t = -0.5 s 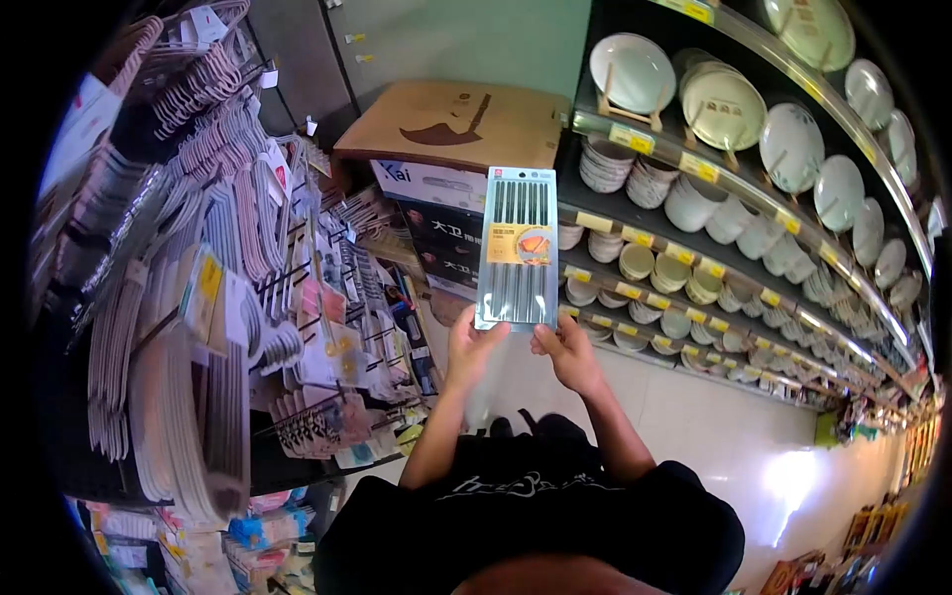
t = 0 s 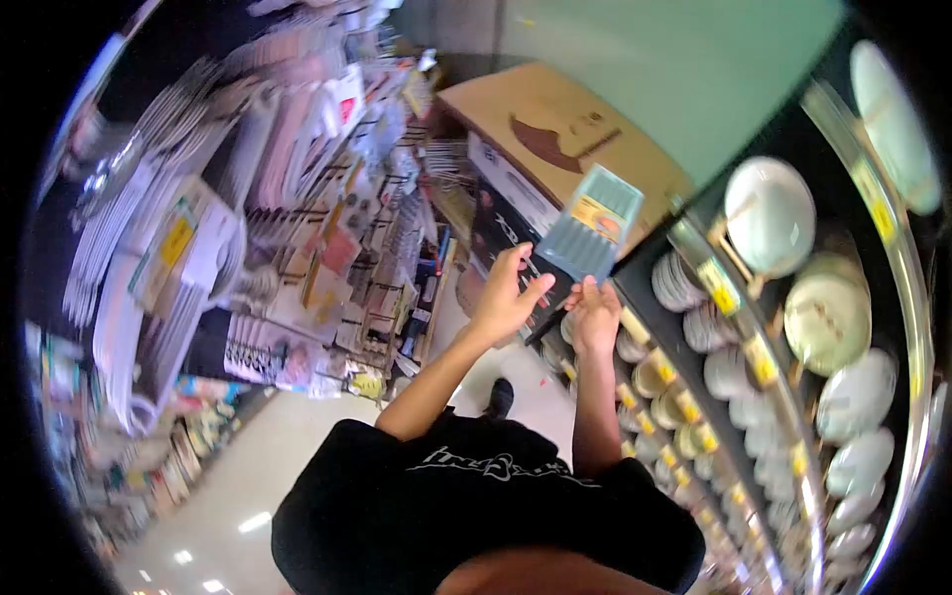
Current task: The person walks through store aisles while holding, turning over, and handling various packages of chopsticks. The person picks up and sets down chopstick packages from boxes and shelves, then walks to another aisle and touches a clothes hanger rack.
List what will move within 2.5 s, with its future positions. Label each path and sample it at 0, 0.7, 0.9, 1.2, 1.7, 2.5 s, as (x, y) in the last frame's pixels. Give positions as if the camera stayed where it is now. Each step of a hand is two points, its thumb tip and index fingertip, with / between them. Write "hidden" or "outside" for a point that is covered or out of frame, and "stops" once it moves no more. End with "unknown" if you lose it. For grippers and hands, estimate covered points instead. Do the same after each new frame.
light blue pack of dark chopsticks: (591, 225) (604, 205) stops
left hand: (547, 281)/(531, 253) (372, 390)/(361, 376) (301, 462)/(292, 451) (266, 479)/(246, 467) (206, 381)/(175, 377) (180, 357)/(161, 357)
right hand: (590, 278)/(585, 280) (398, 349)/(396, 319) (319, 432)/(308, 397) (232, 465)/(218, 430) (137, 383)/(139, 319) (123, 349)/(121, 309)

